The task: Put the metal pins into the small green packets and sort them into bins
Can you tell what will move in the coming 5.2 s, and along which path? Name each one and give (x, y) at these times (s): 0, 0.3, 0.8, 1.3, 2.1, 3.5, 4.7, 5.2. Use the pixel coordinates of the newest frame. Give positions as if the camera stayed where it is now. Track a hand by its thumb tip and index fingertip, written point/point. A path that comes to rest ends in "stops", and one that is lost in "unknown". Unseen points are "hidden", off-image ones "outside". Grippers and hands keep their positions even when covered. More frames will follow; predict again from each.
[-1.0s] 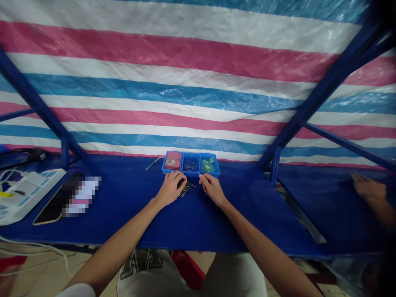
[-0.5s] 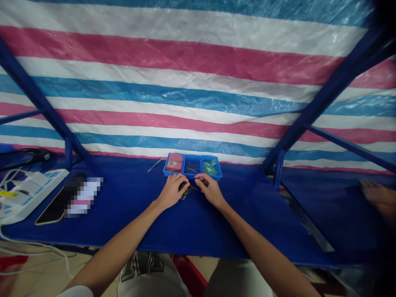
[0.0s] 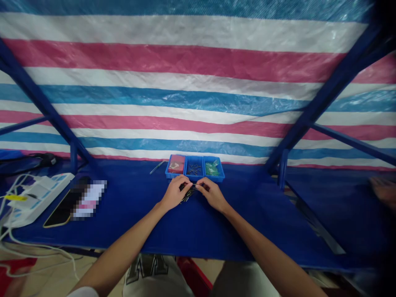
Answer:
small metal pin: (194, 185) (196, 185) (201, 177) (201, 183) (201, 180) (203, 180) (199, 184) (198, 183)
left hand: (193, 184)/(192, 186) (195, 188)/(195, 188) (195, 190)/(194, 186) (195, 190)/(195, 188) (195, 196)/(197, 187) stops
right hand: (197, 185)/(197, 187) (199, 182)/(199, 184) (203, 179)/(202, 177) (201, 182)/(203, 182) (203, 180)/(202, 181) (203, 178)/(204, 183) (201, 184)/(200, 184) (201, 183)/(202, 183)

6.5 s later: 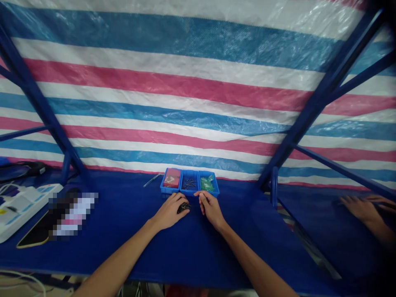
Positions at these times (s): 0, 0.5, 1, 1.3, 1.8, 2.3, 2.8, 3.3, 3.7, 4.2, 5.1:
small metal pin: (195, 195) (196, 196) (195, 198) (195, 197) (194, 199) (198, 195) (197, 198) (196, 194) (189, 208) (189, 206) (192, 207)
right hand: (199, 193)/(195, 196) (198, 195)/(197, 196) (196, 198)/(196, 197) (198, 196)/(196, 197) (196, 197)/(197, 197) (199, 192)/(201, 203) (198, 194)/(198, 201) (198, 194)/(195, 192) (191, 207)/(191, 208) (191, 206)/(190, 208) (196, 198)/(199, 200)

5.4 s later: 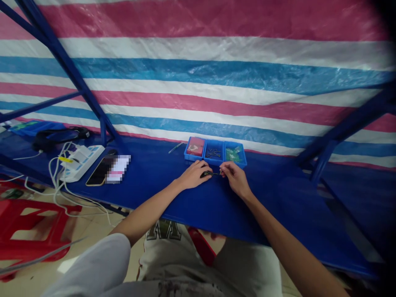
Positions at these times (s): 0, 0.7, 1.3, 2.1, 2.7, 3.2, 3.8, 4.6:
small metal pin: (217, 173) (218, 169) (220, 167) (221, 165) (224, 165) (223, 163) (215, 171) (219, 168)

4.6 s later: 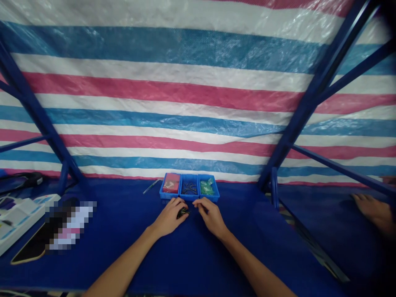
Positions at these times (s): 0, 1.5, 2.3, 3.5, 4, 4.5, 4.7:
small metal pin: (194, 205) (197, 201) (182, 235) hidden (196, 209) (197, 205) (196, 209)
right hand: (199, 204)/(192, 205) (199, 200)/(199, 201) (186, 223)/(188, 218) (184, 231)/(187, 231) (198, 207)/(196, 209) stops

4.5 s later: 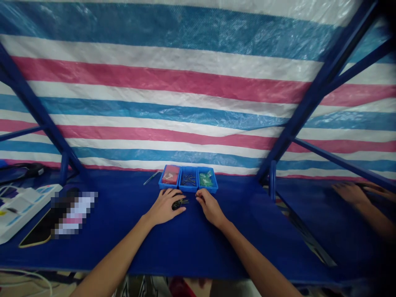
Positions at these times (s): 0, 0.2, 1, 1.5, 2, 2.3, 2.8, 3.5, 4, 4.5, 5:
small metal pin: (196, 196) (195, 199) (195, 194) (192, 198) (193, 196) (193, 194) (196, 192) (191, 195) (195, 191) (193, 191) (187, 203)
right hand: (198, 198)/(196, 197) (197, 199)/(196, 199) (197, 194)/(196, 196) (194, 196)/(195, 197) (194, 195)/(196, 196) (195, 194)/(193, 194) (197, 191)/(197, 196) (194, 194)/(192, 195) (195, 190)/(196, 198) (194, 187)/(194, 194) (189, 202)/(189, 201)

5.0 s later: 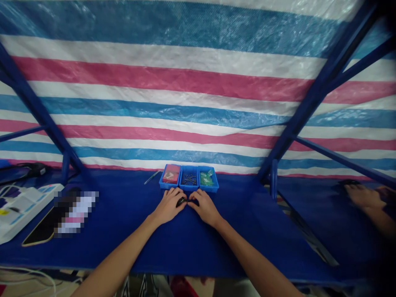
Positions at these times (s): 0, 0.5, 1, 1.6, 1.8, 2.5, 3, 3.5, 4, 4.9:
small metal pin: (188, 202) (190, 202) (191, 199) (201, 187) (200, 187) (202, 186) (202, 186) (199, 187) (191, 195) (196, 192)
left hand: (186, 202)/(187, 200) (186, 201)/(187, 199) (185, 197)/(186, 190) (181, 193)/(183, 185) (181, 194)/(184, 185) (182, 194)/(186, 186) (182, 193)/(186, 186) (189, 207)/(192, 198) (190, 209)/(195, 200) (189, 207)/(189, 204)
right hand: (190, 201)/(190, 201) (192, 201)/(192, 202) (194, 198)/(192, 200) (206, 188)/(202, 189) (205, 188)/(201, 187) (206, 187)/(203, 186) (205, 187)/(202, 187) (203, 189)/(200, 189) (196, 194)/(193, 195) (197, 192)/(195, 193)

